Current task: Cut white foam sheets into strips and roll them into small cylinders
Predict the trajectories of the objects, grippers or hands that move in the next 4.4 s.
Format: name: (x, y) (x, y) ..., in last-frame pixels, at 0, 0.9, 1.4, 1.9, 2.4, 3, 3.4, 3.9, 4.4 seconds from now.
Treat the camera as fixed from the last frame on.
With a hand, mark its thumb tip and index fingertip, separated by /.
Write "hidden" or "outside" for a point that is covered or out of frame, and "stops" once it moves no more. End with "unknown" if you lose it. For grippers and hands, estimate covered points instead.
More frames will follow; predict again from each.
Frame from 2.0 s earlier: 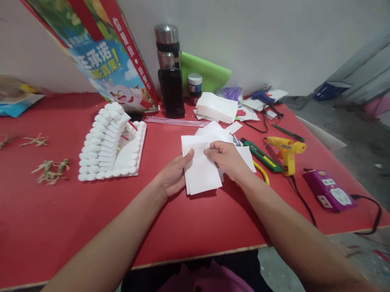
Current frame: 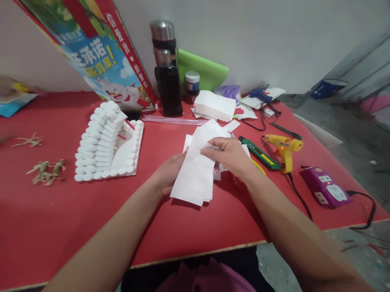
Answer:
stack of white sheets: hidden (195, 175) (189, 164) (191, 166) (192, 175) (190, 169) (189, 167) (189, 162) (187, 157)
white sheet: (195, 168) (196, 166) (189, 162) (191, 165) hidden hidden hidden hidden hidden
white sheet: (243, 152) (243, 152) (243, 152) (231, 138) (194, 146) (192, 152) (191, 152) (190, 151) (187, 156)
right hand: (200, 151)/(203, 154) (200, 149)/(204, 155) (239, 129)/(245, 136) (233, 134)/(236, 137) (199, 169)/(199, 173) (188, 175)/(189, 178) (186, 177)/(187, 180) (179, 192)/(184, 187) (226, 145)/(229, 134)

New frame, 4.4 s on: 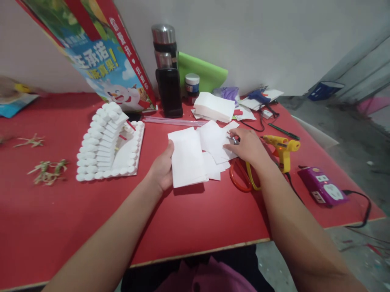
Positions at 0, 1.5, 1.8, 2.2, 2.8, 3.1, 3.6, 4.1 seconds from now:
stack of white sheets: (187, 157) (187, 161) (188, 161) (187, 160) (184, 156) (185, 156) (186, 161) (193, 169)
white sheet: (217, 144) (189, 152) (188, 152) (187, 155) (184, 155) (185, 154) hidden hidden
white sheet: hidden (215, 140) (215, 140) (215, 140) (214, 141) (215, 139) (199, 144) (194, 148)
left hand: (173, 142)/(192, 144) (174, 142)/(193, 146) (176, 141)/(194, 146) (185, 145)/(195, 148) (188, 151)/(188, 145) (188, 151)/(189, 146) (187, 151)/(194, 147) (190, 150)/(198, 143)
right hand: (226, 145)/(228, 135) (190, 171)/(183, 174) (189, 172)/(183, 177) (193, 177)/(190, 160) (222, 163)/(219, 153) (220, 151)/(223, 156) (201, 152)/(202, 123) (207, 151)/(200, 136)

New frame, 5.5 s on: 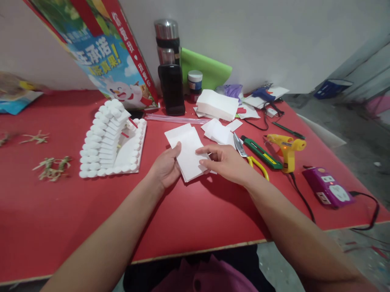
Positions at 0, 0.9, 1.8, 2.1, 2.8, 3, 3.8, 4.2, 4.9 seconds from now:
stack of white sheets: (188, 152) (175, 144) (191, 157) (189, 162) (187, 158) (187, 156) (179, 149) stops
white sheet: (188, 152) (175, 142) hidden hidden hidden hidden hidden hidden hidden
white sheet: hidden (202, 158) (223, 126) (188, 150) (186, 150) (186, 150) (179, 148) stops
white sheet: hidden hidden (213, 148) (213, 148) (213, 148) (213, 148) (213, 148) (208, 155) (208, 159)
left hand: (181, 142)/(191, 141) (163, 138)/(174, 135) (183, 144)/(192, 145) (188, 149)/(196, 146) (184, 146)/(194, 141) (176, 137)/(192, 136) (171, 141)/(180, 140) stops
right hand: (201, 163)/(195, 154) (213, 159)/(199, 156) (238, 126)/(247, 131) (197, 167)/(193, 171) (196, 168)/(188, 172) (196, 167)/(189, 172) (226, 157)/(208, 148) (210, 153)/(204, 151) (212, 154)/(202, 150)

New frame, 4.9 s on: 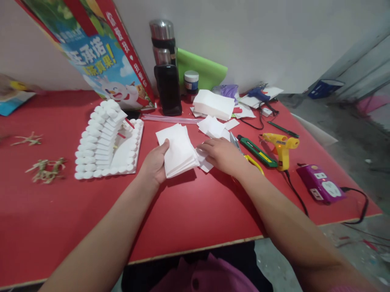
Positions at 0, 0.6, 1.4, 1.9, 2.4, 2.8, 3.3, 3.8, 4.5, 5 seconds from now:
stack of white sheets: (178, 150) (189, 155) (184, 151) (183, 149) (185, 152) (198, 161) (191, 158) (185, 144) (194, 149) (194, 151)
white sheet: (205, 158) (210, 132) (188, 143) (187, 142) (190, 145) (212, 126) (189, 152) (184, 142) hidden hidden
left hand: (170, 142)/(179, 142) (182, 148)/(190, 144) (178, 143)/(194, 141) (172, 137)/(190, 136) (175, 140)/(193, 139) (182, 145)/(196, 145) (178, 142)/(196, 142) (182, 141)/(183, 135) (186, 153)/(179, 131) (190, 154)/(180, 148)
right hand: (210, 154)/(199, 150) (208, 145)/(219, 122) (191, 162)/(185, 149) (191, 162)/(184, 147) (198, 151)/(198, 134) (233, 129)/(227, 122) (196, 164)/(189, 171) (203, 147)/(203, 128) (209, 152)/(203, 127) (210, 156)/(200, 134)

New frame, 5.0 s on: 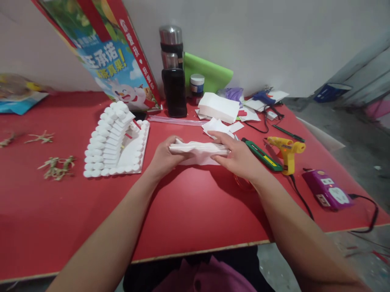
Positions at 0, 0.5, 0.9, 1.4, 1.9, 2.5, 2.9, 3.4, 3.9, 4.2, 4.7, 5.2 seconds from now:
stack of white sheets: (199, 152) (184, 147) (178, 149) (182, 152) (197, 164) (200, 166) (193, 160) (193, 158) (195, 160) (190, 159) (187, 155) (204, 143)
white sheet: (216, 127) (216, 127) (216, 129) (252, 121) (210, 152) (203, 155) (193, 158) (193, 156) hidden hidden hidden hidden
white sheet: (227, 142) (227, 142) (227, 142) (227, 142) (227, 142) (227, 142) (227, 142) (219, 129) (210, 134) (191, 155) (188, 153) hidden
left hand: (195, 155)/(185, 149) (186, 140)/(194, 136) (185, 147)/(188, 134) (188, 149)/(192, 138) (199, 145)/(210, 149) (190, 141)/(208, 144) (190, 140)/(207, 143) (186, 141)/(201, 146) (184, 137)/(202, 142) (183, 137)/(198, 144) (181, 142)/(195, 143) (190, 145)/(180, 124)
right hand: (215, 158)/(205, 136) (196, 153)/(197, 149) (210, 146)/(212, 139) (251, 123)/(257, 106) (207, 157)/(198, 135) (214, 137)/(213, 124) (189, 162)/(199, 132) (225, 143)/(224, 138) (215, 146)/(204, 137) (195, 164)/(185, 156) (189, 183)/(178, 155) (218, 143)/(211, 139)

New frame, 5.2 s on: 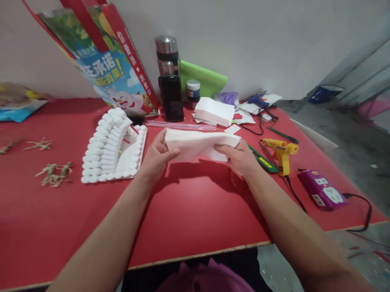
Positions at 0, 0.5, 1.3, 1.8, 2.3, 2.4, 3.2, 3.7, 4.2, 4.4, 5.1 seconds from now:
stack of white sheets: (200, 146) (196, 154) (198, 148) (205, 140) (205, 133) stops
white sheet: hidden hidden hidden hidden hidden hidden (201, 150) (199, 155) (204, 164) (205, 165) (202, 162)
left hand: (185, 149)/(176, 129) (188, 158)/(182, 146) (178, 144)/(168, 133) (186, 151)/(182, 144) (188, 152)/(185, 147) (187, 152)/(185, 148) (186, 146)/(186, 140) (194, 157)/(179, 136) (189, 153)/(189, 152) (188, 151)/(189, 155) (181, 154)/(186, 150)
right hand: (213, 146)/(207, 142) (212, 157)/(205, 147) (212, 148)/(206, 137) (222, 143)/(217, 137) (213, 155)/(216, 151) (211, 155)/(215, 149) (212, 144)/(210, 147) (193, 151)/(208, 156) (198, 153)/(202, 155) (197, 154)/(199, 153) (201, 148)/(200, 145)

